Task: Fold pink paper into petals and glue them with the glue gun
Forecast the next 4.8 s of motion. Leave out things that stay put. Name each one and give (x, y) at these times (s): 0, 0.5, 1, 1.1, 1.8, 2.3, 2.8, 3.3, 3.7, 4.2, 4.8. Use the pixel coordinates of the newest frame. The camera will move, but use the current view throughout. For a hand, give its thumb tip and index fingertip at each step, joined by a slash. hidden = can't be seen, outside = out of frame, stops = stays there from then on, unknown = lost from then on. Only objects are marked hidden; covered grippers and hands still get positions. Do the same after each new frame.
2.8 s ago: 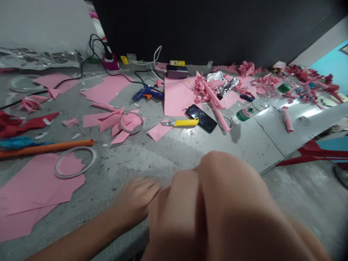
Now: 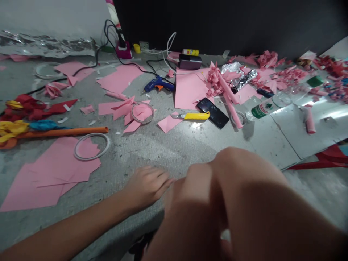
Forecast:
small folded pink paper piece: (169, 123) (169, 123) (169, 123) (169, 123) (171, 126) (172, 127) (166, 139) (163, 133) (157, 124) (167, 124) (166, 131)

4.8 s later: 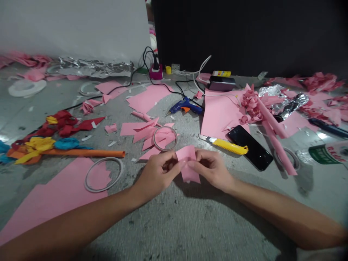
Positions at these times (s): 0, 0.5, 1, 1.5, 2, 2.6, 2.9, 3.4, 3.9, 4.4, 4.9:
small folded pink paper piece: (188, 164) (185, 171) (187, 168) (186, 171) (182, 165) (175, 176) (175, 176) (177, 167) (182, 162) (182, 174) (189, 177)
left hand: (185, 162)/(176, 170) (184, 162)/(179, 169) (179, 154)/(178, 162) (184, 162)/(177, 169) (181, 158)/(174, 169) (184, 161)/(176, 171) (184, 160)/(177, 170) (178, 157)/(172, 168) (177, 153)/(172, 164) (181, 153)/(173, 161) (184, 155)/(170, 160)
right hand: (187, 163)/(201, 171) (194, 157)/(193, 172) (187, 157)/(187, 163) (185, 162)/(198, 170) (200, 143)/(198, 154) (197, 110)/(198, 109) (196, 111)/(197, 112) (192, 147)/(190, 150) (185, 155)/(189, 159) (183, 155)/(189, 159) (186, 152)/(189, 161)

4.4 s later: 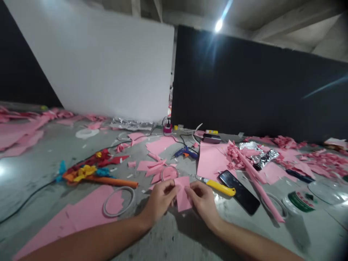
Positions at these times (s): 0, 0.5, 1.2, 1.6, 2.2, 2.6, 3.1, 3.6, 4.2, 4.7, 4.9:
small folded pink paper piece: (183, 194) (184, 195) (183, 194) (183, 191) (182, 196) (182, 196) (182, 196) (182, 198) (183, 206) (181, 202) (180, 200)
left hand: (182, 186)/(175, 196) (184, 187)/(173, 194) (181, 188)/(179, 193) (180, 186)/(181, 190) (181, 189)/(179, 195) (181, 189)/(182, 193) (181, 189)/(181, 194) (181, 189)/(181, 196) (184, 194)/(185, 201) (182, 191)/(184, 194) (181, 190)/(183, 195)
right hand: (184, 188)/(187, 195) (186, 186)/(188, 196) (182, 197)/(184, 192) (179, 196)/(182, 190) (180, 196)/(179, 196) (179, 197)/(179, 196) (179, 197)/(181, 195) (181, 193)/(183, 195) (184, 191)/(186, 195) (182, 192)/(185, 197) (181, 192)/(182, 196)

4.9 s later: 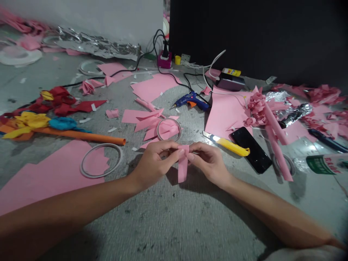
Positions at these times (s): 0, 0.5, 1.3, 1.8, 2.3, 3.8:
small folded pink paper piece: (183, 163) (184, 162) (185, 159) (185, 158) (182, 151) (180, 149)
left hand: (185, 151)/(186, 156) (185, 152)/(183, 158) (183, 149)/(178, 159) (182, 146)/(177, 154) (177, 141)/(174, 149) (178, 142)/(174, 147)
right hand: (185, 155)/(185, 156) (183, 155)/(182, 159) (184, 155)/(184, 164) (185, 154)/(182, 162) (183, 154)/(177, 160) (185, 160)/(180, 161)

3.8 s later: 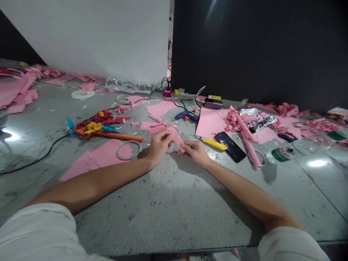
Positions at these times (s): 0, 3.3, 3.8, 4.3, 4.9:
small folded pink paper piece: (177, 140) (179, 139) (180, 140) (177, 140) (178, 151)
right hand: (180, 144)/(178, 150) (180, 140)/(180, 151) (180, 141)/(179, 151) (179, 144)/(180, 155) (178, 156)/(181, 168)

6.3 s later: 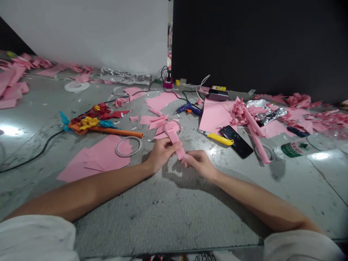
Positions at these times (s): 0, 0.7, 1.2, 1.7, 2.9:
small folded pink paper piece: (177, 145) (180, 153) (184, 161) (179, 153) (179, 143)
left hand: (184, 143)/(178, 149) (179, 140)/(177, 146) (186, 147)/(183, 153) (173, 133)/(171, 140) (186, 147)/(179, 153)
right hand: (182, 155)/(185, 167) (179, 158)/(187, 168) (180, 154)/(188, 164) (181, 156)/(190, 167) (182, 153)/(181, 148)

